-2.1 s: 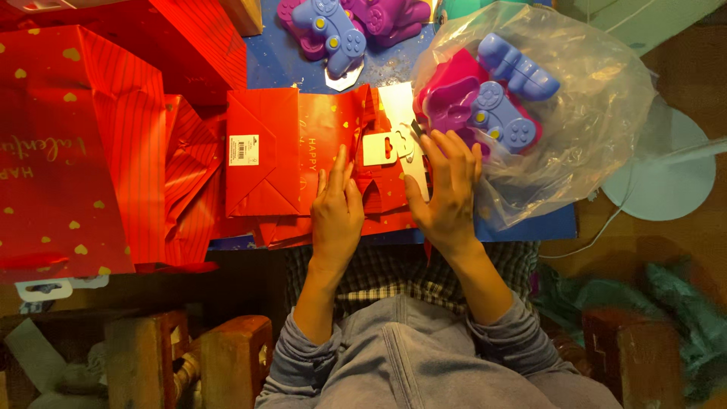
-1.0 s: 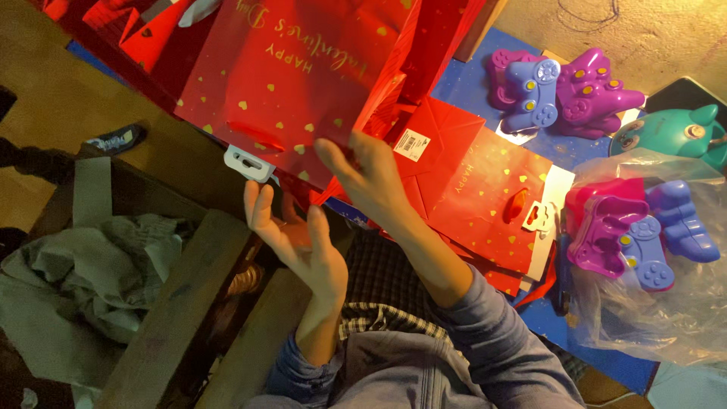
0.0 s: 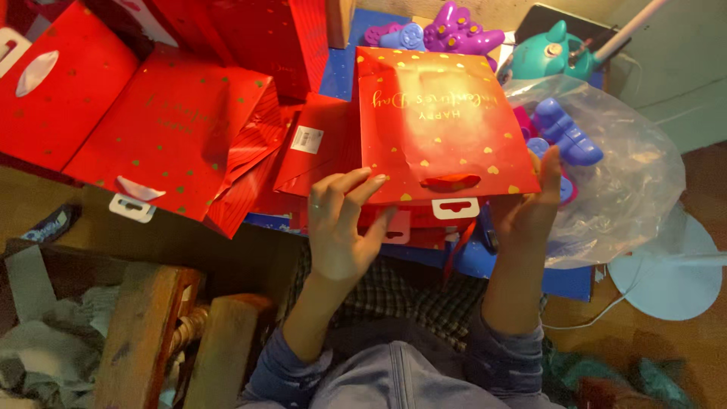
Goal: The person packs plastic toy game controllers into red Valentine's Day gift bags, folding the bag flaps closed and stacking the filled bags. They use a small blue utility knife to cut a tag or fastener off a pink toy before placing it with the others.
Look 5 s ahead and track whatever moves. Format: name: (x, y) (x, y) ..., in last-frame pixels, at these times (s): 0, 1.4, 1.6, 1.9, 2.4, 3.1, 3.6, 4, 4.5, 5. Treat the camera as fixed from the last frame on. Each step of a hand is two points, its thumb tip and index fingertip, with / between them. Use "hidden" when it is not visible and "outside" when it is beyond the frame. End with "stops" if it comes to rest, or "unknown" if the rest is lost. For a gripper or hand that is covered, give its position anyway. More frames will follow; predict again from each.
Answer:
red Valentine's Day gift bag: (441, 127) (437, 120) (430, 115) (434, 109) (436, 110) (446, 102) (452, 106) stops
pink toy controller with yellow buttons: hidden hidden hidden hidden hidden (456, 225) (453, 217) (445, 212) (409, 184) (410, 199)
left hand: (392, 209)/(380, 179) (421, 179)/(411, 172) (406, 141)/(388, 142) (401, 128)/(381, 129) (413, 149)/(399, 150) (396, 164)/(385, 157) (401, 217)/(392, 185) (429, 253)/(385, 180) (396, 228)/(355, 168) (385, 210)/(371, 175)
right hand: (558, 154)/(508, 137) (385, 143)/(389, 117) (386, 137)/(390, 108) (404, 160)/(409, 124) (401, 165)/(404, 132) (516, 240)/(501, 218) (505, 265)/(514, 236) (495, 268)/(511, 242) (504, 236)/(509, 219) (478, 250)/(487, 221)

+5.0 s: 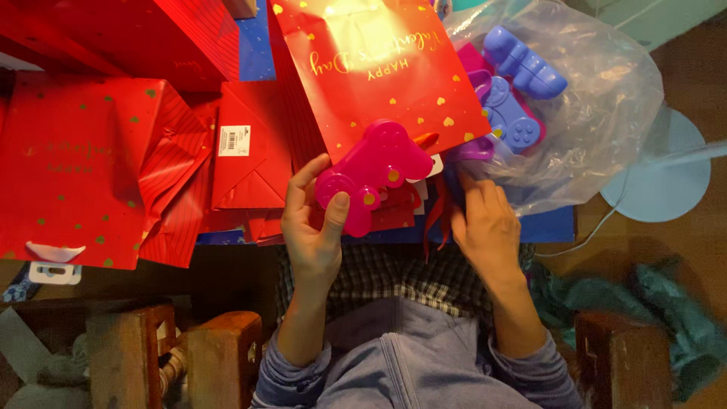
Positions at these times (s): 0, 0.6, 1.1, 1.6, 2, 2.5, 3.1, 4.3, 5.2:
blue utility knife: (453, 185) (576, 214) (470, 235) (468, 237) (455, 225) (451, 222) (464, 219) (462, 212) (464, 212)
left hand: (345, 195)/(323, 159) (341, 194)/(317, 150) (354, 202)/(324, 154) (356, 202)/(323, 155) (350, 191)/(316, 140) (349, 192)/(313, 141) stops
right hand: (458, 205)/(462, 173) (605, 229)/(593, 215) (496, 259)/(505, 238) (486, 262)/(497, 237) (490, 258)/(492, 238) (486, 252)/(487, 235) (493, 250)/(502, 230) (489, 243)/(499, 226) (488, 244)/(500, 226)

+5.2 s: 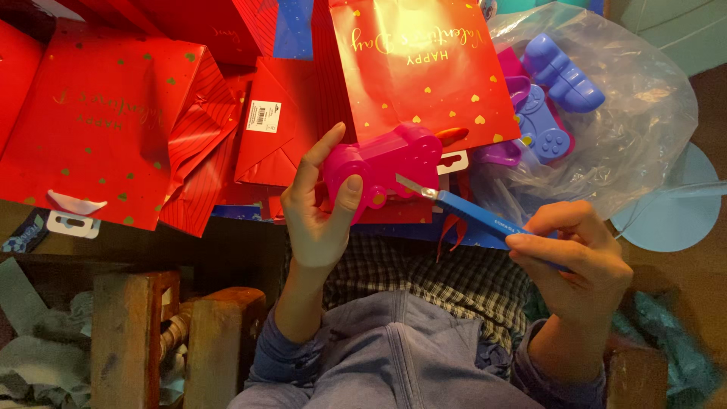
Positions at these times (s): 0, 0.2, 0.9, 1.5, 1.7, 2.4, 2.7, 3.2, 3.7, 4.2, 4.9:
pink toy controller with yellow buttons: (382, 168) (384, 168) (384, 159) (376, 146) (377, 147) (381, 153) (382, 145) (363, 141) (363, 144) (382, 147) (404, 157)
blue utility knife: (482, 216) (468, 224) (495, 222) (492, 194) (473, 190) (451, 178) (417, 180) (508, 183) (472, 217) (474, 192) (474, 207)
left hand: (359, 176)/(338, 130) (361, 176)/(340, 131) (371, 194)/(339, 142) (377, 188)/(321, 135) (387, 187)/(333, 136) (361, 186)/(328, 136) (358, 173)/(334, 136) (370, 187)/(348, 191) (350, 186)/(302, 155) (366, 189)/(330, 153) (380, 199)/(346, 165)
right hand: (501, 250)/(518, 233) (491, 259)/(503, 241) (514, 250)/(532, 233) (525, 233)/(526, 210) (518, 222)/(509, 196) (474, 210)/(457, 200) (444, 213)/(423, 215) (525, 221)/(502, 220) (482, 233)/(477, 232) (474, 198)/(482, 179) (471, 214)/(480, 195)

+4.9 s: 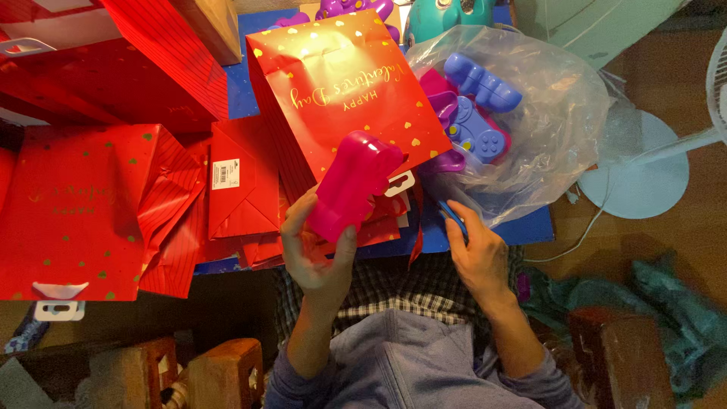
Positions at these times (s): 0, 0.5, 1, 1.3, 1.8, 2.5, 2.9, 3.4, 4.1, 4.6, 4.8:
red Valentine's Day gift bag: (344, 100) (344, 100) (344, 100) (344, 100) (343, 93) (349, 115) (377, 147) (348, 135) (322, 134) (319, 135) (324, 140)
pink toy controller with yellow buttons: (353, 185) (372, 189) (428, 186) (473, 115) (477, 106) (490, 114) stops
plain pink toy controller shell: hidden hidden hidden hidden hidden hidden hidden hidden hidden (519, 152) (574, 80)
left hand: (353, 226)/(314, 201) (371, 229)/(334, 203) (405, 235)/(405, 220) (384, 210)/(380, 183) (345, 169)/(338, 154) (311, 115)/(304, 106) (410, 224)/(414, 223) (325, 181)/(315, 182) (322, 176)/(313, 181) (299, 181)/(290, 181) (319, 205)/(310, 203)
right hand: (449, 221)/(453, 202) (440, 224)/(442, 204) (411, 244)/(450, 174) (453, 165)/(497, 106) (449, 166)/(492, 108) (357, 208)/(353, 162) (371, 139)/(375, 102) (345, 181)/(338, 144) (330, 177)/(318, 141) (496, 176)/(531, 139) (545, 130)/(583, 99)

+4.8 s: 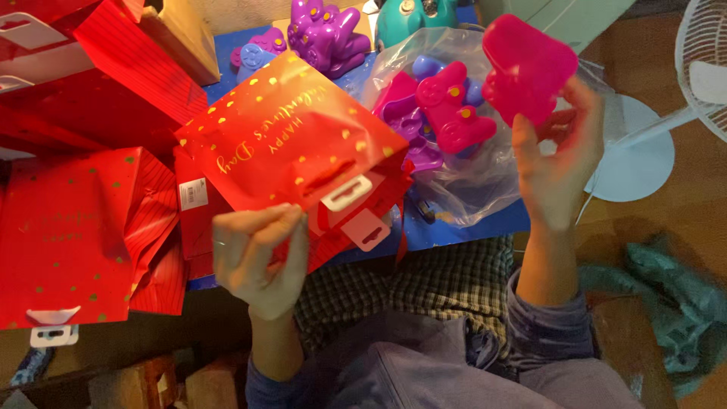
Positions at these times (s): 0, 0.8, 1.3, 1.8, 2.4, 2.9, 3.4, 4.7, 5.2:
plain pink toy controller shell: (527, 70) (445, 123) (466, 105) (477, 115) (499, 95) stops
clear plastic bag of toy controllers: (466, 125) (466, 125) (465, 122) (460, 117) (479, 116) (489, 113) (486, 116) (470, 112) (480, 115)
left hand: (303, 212)/(294, 211) (456, 163)/(469, 111) (473, 158)/(477, 102) (483, 145)/(487, 87) (401, 66)/(374, 11) (389, 75)/(404, 39) (395, 109)/(395, 68) (414, 170)/(416, 153) (294, 200)/(247, 176)
right hand: (519, 121)/(552, 88) (459, 148)/(477, 115) (499, 94)/(514, 91) (516, 73)/(516, 52) (396, 177)/(408, 129) (423, 152)/(413, 106) (412, 123)/(426, 80) (408, 218)/(409, 210) (366, 190)/(383, 138)

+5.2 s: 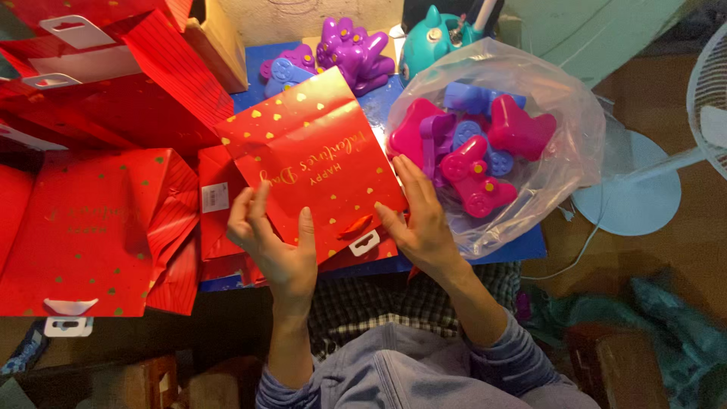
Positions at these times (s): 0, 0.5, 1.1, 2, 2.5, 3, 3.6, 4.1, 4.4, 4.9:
red Valentine's Day gift bag: (312, 165) (329, 234) (340, 237) (341, 246) (340, 248) (340, 248) (339, 239) (276, 200) stops
left hand: (308, 210)/(265, 183) (266, 230)/(200, 195) (304, 235)/(271, 192) (301, 237)/(291, 205) (291, 251)/(297, 219) (323, 241)/(298, 203) (276, 247)/(263, 234) (249, 263)/(211, 245) (335, 247)/(308, 217) (344, 229)/(316, 199)
right hand: (379, 206)/(400, 157) (396, 192)/(419, 141) (386, 216)/(385, 161) (388, 219)/(380, 165) (391, 216)/(377, 194) (406, 225)/(385, 215) (423, 210)/(409, 192) (381, 221)/(372, 198) (389, 215)/(383, 188) (371, 233)/(365, 200)

